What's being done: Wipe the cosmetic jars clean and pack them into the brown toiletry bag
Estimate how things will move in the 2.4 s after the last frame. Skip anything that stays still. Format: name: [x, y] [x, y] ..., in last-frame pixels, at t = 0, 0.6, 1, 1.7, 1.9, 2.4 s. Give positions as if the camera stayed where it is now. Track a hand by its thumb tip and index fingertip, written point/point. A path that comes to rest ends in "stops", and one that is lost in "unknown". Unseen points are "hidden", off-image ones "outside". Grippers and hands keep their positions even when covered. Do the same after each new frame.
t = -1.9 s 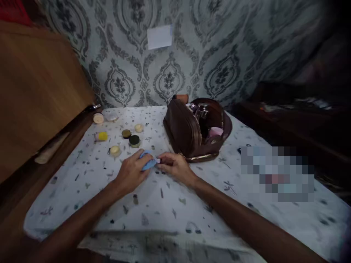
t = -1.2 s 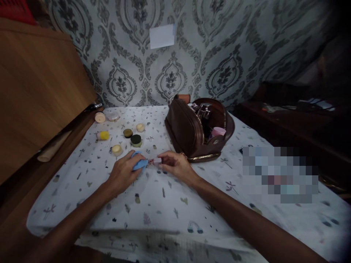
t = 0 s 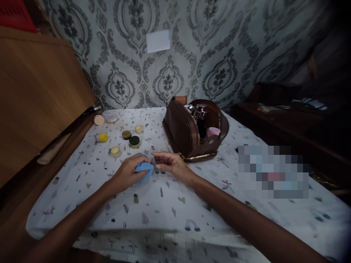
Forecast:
blue cleaning cloth: [144, 169] [152, 165] [136, 162] [146, 151] [160, 146] [188, 128]
red lip gloss tube: [155, 161] [163, 166] [156, 153] [168, 145] [184, 137] [228, 111]
left hand: [146, 169]/[150, 167] [154, 160]/[152, 161] [143, 151]/[140, 150] [156, 140]/[150, 137] [168, 138]/[164, 134] [184, 132]/[201, 126]
right hand: [156, 167]/[151, 154] [156, 169]/[157, 168] [160, 155]/[165, 152] [172, 147]/[172, 146] [191, 139]/[187, 130] [240, 113]/[240, 102]

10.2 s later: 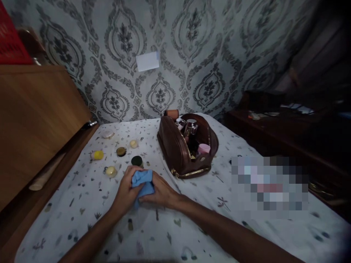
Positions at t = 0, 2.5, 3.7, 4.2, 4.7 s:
blue cleaning cloth: [143, 184] hidden [136, 153] [145, 164] [147, 165]
peach jar with navy lid: hidden [143, 181] [165, 165] [163, 167] [157, 168]
right hand: [139, 201]/[138, 174] [145, 194]/[143, 179] [175, 167]/[155, 166] [172, 165]/[157, 165] [163, 159]/[148, 176]

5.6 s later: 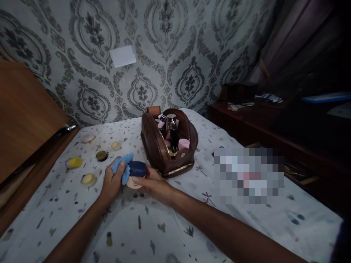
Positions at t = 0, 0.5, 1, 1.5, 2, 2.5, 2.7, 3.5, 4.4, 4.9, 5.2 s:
blue cleaning cloth: [123, 167] [124, 178] [126, 175] [123, 173] [121, 174] [119, 175] [118, 176] [117, 180] [118, 164] [158, 119] [160, 118]
peach jar with navy lid: [137, 175] [138, 179] [136, 172] [133, 170] [132, 170] [132, 168] [133, 168] [136, 176] [132, 185] [191, 162] [210, 118]
left hand: [124, 159]/[126, 166] [134, 181]/[139, 162] [132, 172]/[133, 162] [127, 163]/[131, 164] [119, 158]/[131, 159] [126, 171]/[130, 161] [128, 178]/[131, 160] [129, 186]/[135, 164] [124, 156]/[127, 153] [162, 113]/[168, 111] [162, 120]/[165, 118]
right hand: [133, 179]/[131, 168] [137, 168]/[135, 179] [140, 162]/[136, 169] [131, 176]/[137, 165] [131, 180]/[136, 162] [131, 179]/[137, 159] [134, 172]/[137, 159] [138, 162]/[133, 184] [132, 216]/[129, 170] [194, 187]/[183, 147] [208, 122]/[209, 109]

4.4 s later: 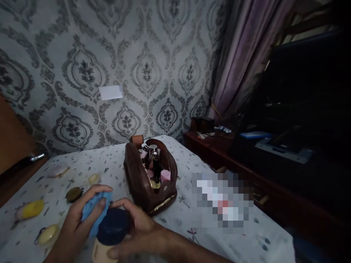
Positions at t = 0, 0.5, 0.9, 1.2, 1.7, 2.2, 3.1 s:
blue cleaning cloth: [97, 207] [141, 150] [143, 148] [133, 151] [127, 153] [128, 152] hidden
peach jar with navy lid: [111, 235] [170, 202] [183, 156] [159, 134] [140, 141] [138, 149] hidden
left hand: [105, 197]/[108, 191] [145, 145]/[150, 142] [145, 151]/[148, 148] [140, 149]/[142, 150] [134, 150]/[137, 151] [135, 149]/[137, 150] unknown
right hand: outside/[109, 213] [175, 231]/[164, 184] [182, 161]/[182, 147] [156, 138]/[161, 128] [139, 146]/[140, 136] [144, 157]/[138, 146] [151, 153]/[151, 157]

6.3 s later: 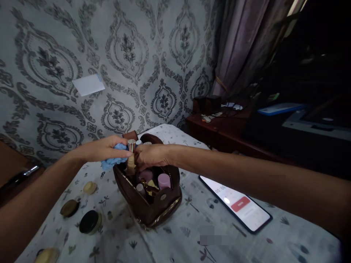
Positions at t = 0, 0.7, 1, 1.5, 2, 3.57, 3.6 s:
blue cleaning cloth: [114, 157] [116, 149] [119, 153] [110, 175] [105, 184] [101, 205] [103, 204]
beige tube with silver cap: [131, 156] [146, 141] [160, 143] [160, 139] [153, 140] stops
left hand: [133, 154]/[127, 157] [131, 142]/[129, 144] [132, 148]/[133, 150] [124, 162]/[127, 165] [118, 171]/[123, 174] [113, 193]/[122, 183] [114, 192]/[124, 182]
right hand: [135, 169]/[130, 163] [140, 148]/[140, 142] [152, 147]/[155, 148] [157, 148]/[161, 149] [152, 148]/[157, 144] [155, 143]/[160, 145] [156, 141]/[161, 144]

